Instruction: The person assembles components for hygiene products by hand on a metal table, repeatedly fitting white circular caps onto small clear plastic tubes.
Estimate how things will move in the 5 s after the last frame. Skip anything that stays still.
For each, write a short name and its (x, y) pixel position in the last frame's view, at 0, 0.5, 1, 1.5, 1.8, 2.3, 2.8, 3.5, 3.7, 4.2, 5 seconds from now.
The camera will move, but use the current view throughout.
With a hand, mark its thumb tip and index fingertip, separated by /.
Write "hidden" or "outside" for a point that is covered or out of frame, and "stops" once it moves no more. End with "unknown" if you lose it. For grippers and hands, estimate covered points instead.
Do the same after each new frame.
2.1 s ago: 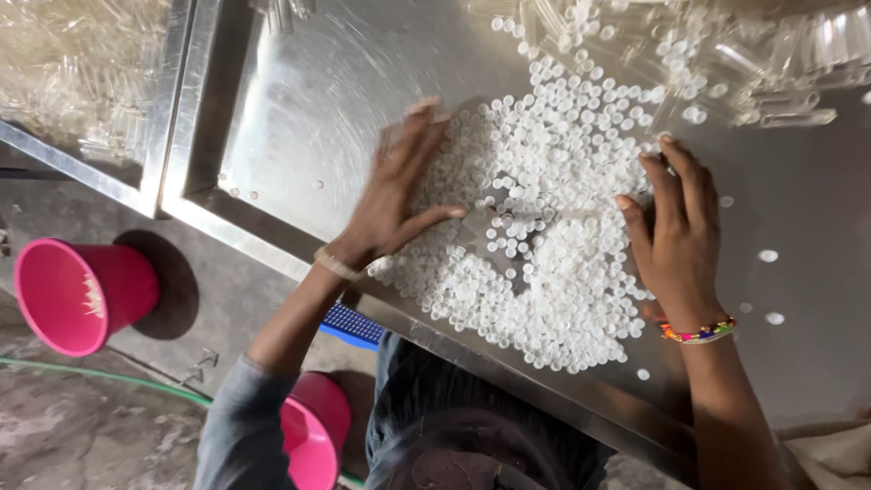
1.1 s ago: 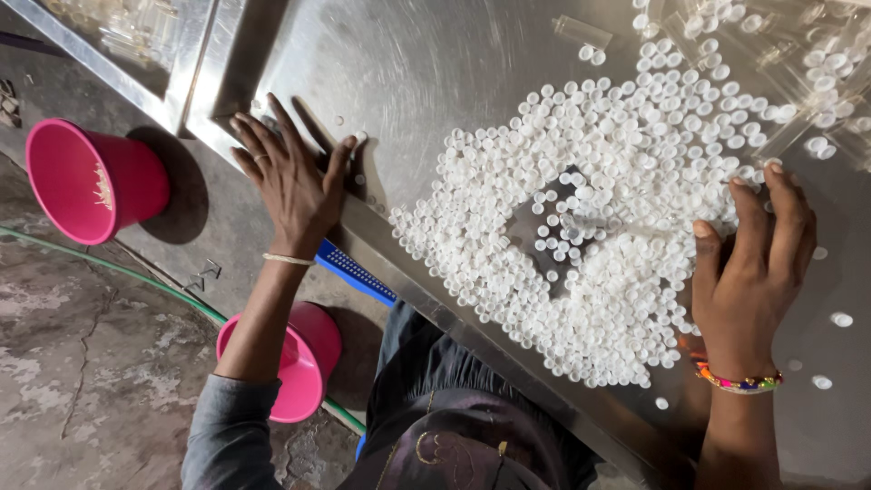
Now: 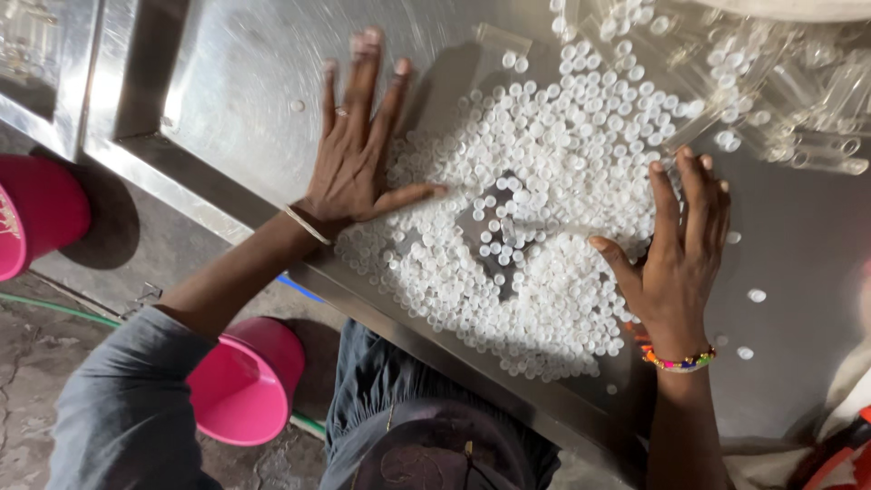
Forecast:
pile of white caps: (531, 218) (538, 220) (550, 269) (539, 295) (523, 279) (466, 234) stops
bunch of small clear tubes: hidden hidden hidden hidden hidden (598, 290) (591, 283) (566, 249) (564, 251) (560, 247) (602, 260)
left hand: (439, 192)/(396, 69) (470, 229)/(453, 89) (548, 222)/(571, 120) (575, 205)/(602, 185) (584, 215)/(598, 204) (552, 273)/(564, 262) (556, 286)/(555, 265) (469, 120)/(461, 128) (469, 126)/(458, 133) (512, 151)/(499, 151) (532, 205)/(522, 199)
right hand: (590, 238)/(656, 162) (579, 254)/(652, 173) (591, 235)/(632, 158) (594, 141)/(583, 106) (547, 108)/(522, 50) (631, 287)/(647, 299) (622, 274)/(634, 291) (558, 263)/(572, 247) (575, 263)/(587, 235) (550, 244)/(568, 230) (621, 247)/(648, 234)

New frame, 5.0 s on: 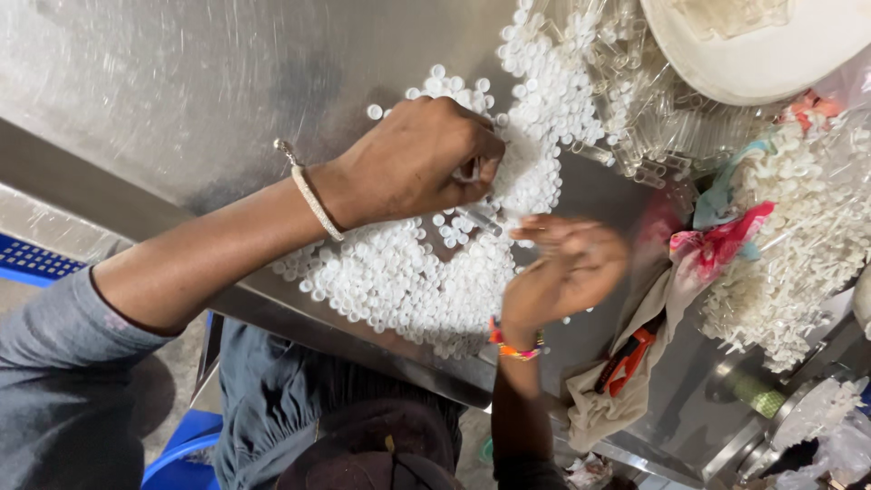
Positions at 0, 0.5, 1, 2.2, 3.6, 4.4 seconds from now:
bunch of small clear tubes: (551, 242) (583, 191) (555, 260) (570, 156) (639, 186) (443, 320)
left hand: (475, 183)/(469, 176) (507, 241)/(516, 222) (495, 237)/(492, 215) (503, 174)/(489, 169) (458, 132)/(476, 125) (521, 134)/(515, 131)
right hand: (577, 233)/(588, 222) (559, 169)/(577, 169) (522, 241)/(546, 247) (533, 135)/(553, 133) (639, 152)/(631, 159) (358, 322)/(376, 282)

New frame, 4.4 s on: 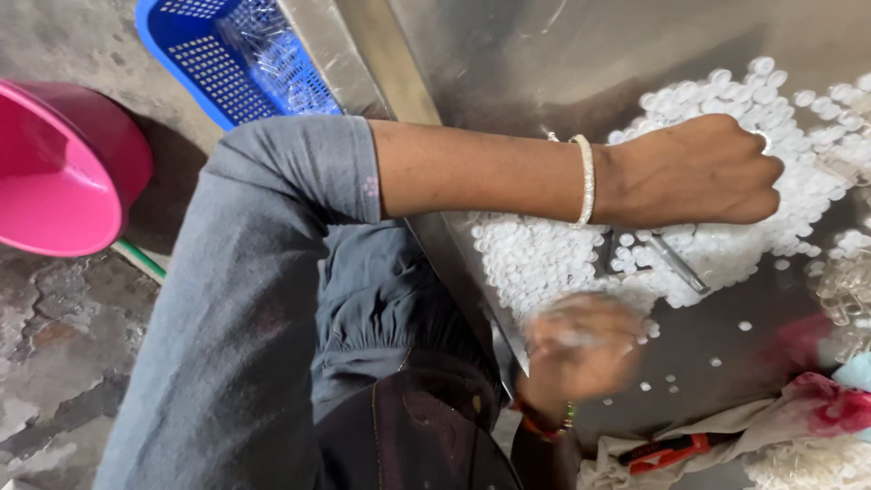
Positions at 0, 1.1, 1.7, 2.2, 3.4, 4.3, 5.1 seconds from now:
bunch of small clear tubes: (572, 336) (811, 207) (743, 324) (747, 251) (640, 305) (637, 306) (670, 309)
left hand: (720, 196)/(719, 191) (682, 192)/(689, 185) (660, 277)/(668, 274) (653, 282)/(669, 286) (657, 282)/(676, 268) (663, 271)/(676, 266) (629, 243)/(661, 228)
right hand: (483, 299)/(519, 270) (811, 178)/(844, 146) (730, 284)/(738, 277) (728, 232)/(763, 215) (618, 285)/(634, 280) (618, 284)/(639, 287) (663, 277)/(678, 293)

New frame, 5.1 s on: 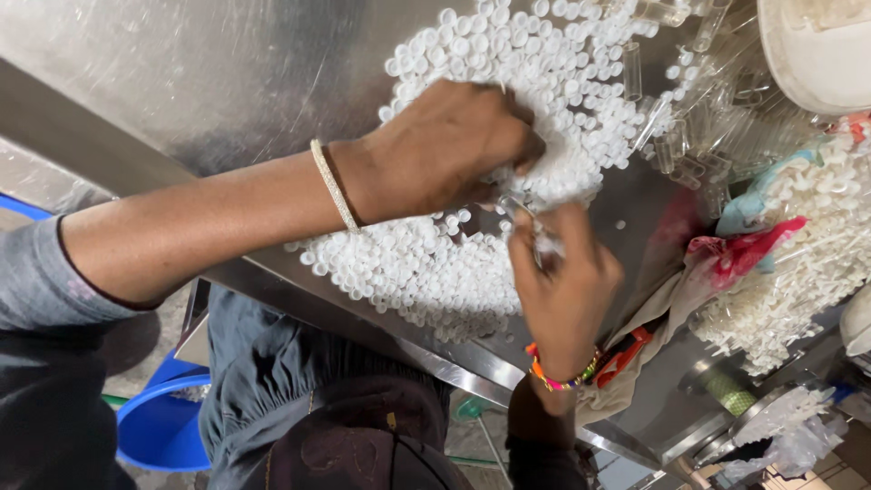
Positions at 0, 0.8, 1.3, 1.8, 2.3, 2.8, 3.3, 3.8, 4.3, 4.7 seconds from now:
bunch of small clear tubes: (547, 246) (670, 112) (602, 266) (504, 250) (619, 273) (600, 243) (529, 252) (540, 259) (606, 96) (602, 290)
left hand: (491, 196)/(510, 172) (487, 139)/(499, 137) (524, 222)/(527, 216) (500, 175)/(518, 160) (486, 115)/(495, 105) (531, 194)/(526, 196) (510, 198)/(518, 188) (480, 126)/(488, 119) (518, 161)/(527, 162) (511, 220)/(524, 216)
right hand: (531, 217)/(549, 229) (678, 80)/(694, 63) (566, 234)/(579, 232) (505, 205)/(517, 225) (624, 220)/(637, 218) (581, 214)/(589, 210) (516, 222)/(537, 231) (505, 221)/(524, 228) (594, 88)/(618, 52) (569, 247)/(578, 257)

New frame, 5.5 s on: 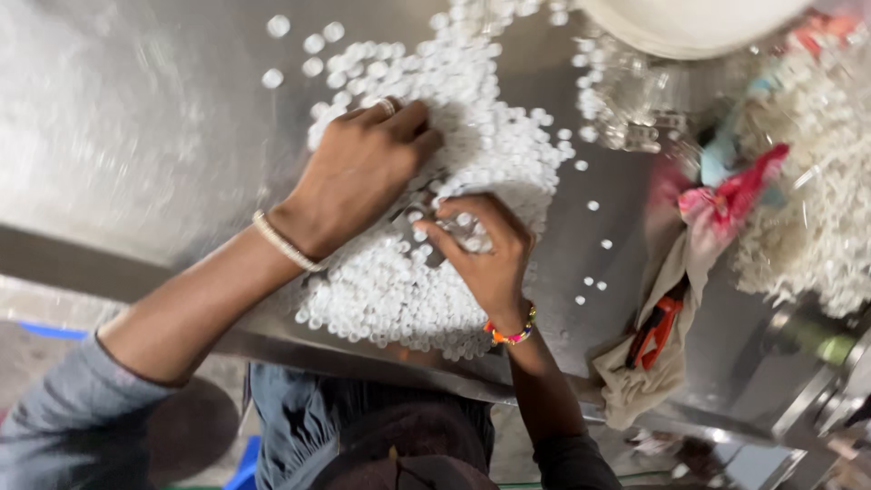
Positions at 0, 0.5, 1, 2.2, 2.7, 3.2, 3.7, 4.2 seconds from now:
bunch of small clear tubes: (470, 231) (480, 258) (490, 285) hidden (486, 264) (507, 283) (438, 254) (576, 142)
left hand: (410, 151)/(425, 137) (388, 219)/(412, 200) (412, 238)/(424, 226) (388, 151)/(390, 140) (370, 142)/(381, 133) (403, 241)/(410, 239) (390, 175)/(418, 151) (378, 150)/(389, 146)
right hand: (425, 219)/(450, 208) (544, 165)/(559, 135) (463, 272)/(475, 253) (437, 34)/(408, 1) (444, 232)/(462, 223) (457, 249)/(484, 244) (406, 213)/(426, 221) (561, 117)/(570, 106)

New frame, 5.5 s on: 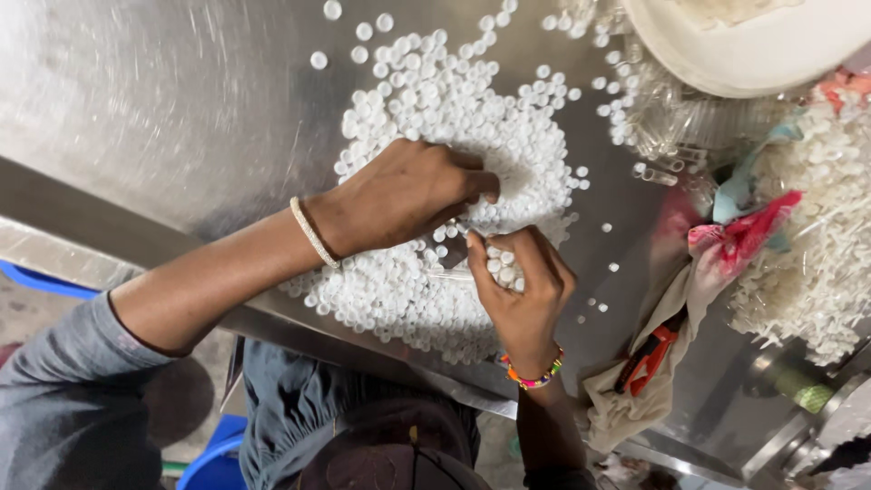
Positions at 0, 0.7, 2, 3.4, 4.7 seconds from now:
pile of white caps: (442, 204) (442, 204) (431, 189) (480, 171) (527, 116)
square metal jig with rod: (453, 242) (453, 242) (451, 213) (498, 278) (518, 209)
left hand: (471, 203)/(489, 192) (465, 182)/(486, 177) (480, 187)/(479, 194) (497, 293)/(502, 266) (447, 216)/(453, 200)
right hand: (475, 234)/(499, 242) (536, 255)/(552, 248) (358, 357)/(336, 313) (512, 267)/(573, 229) outside

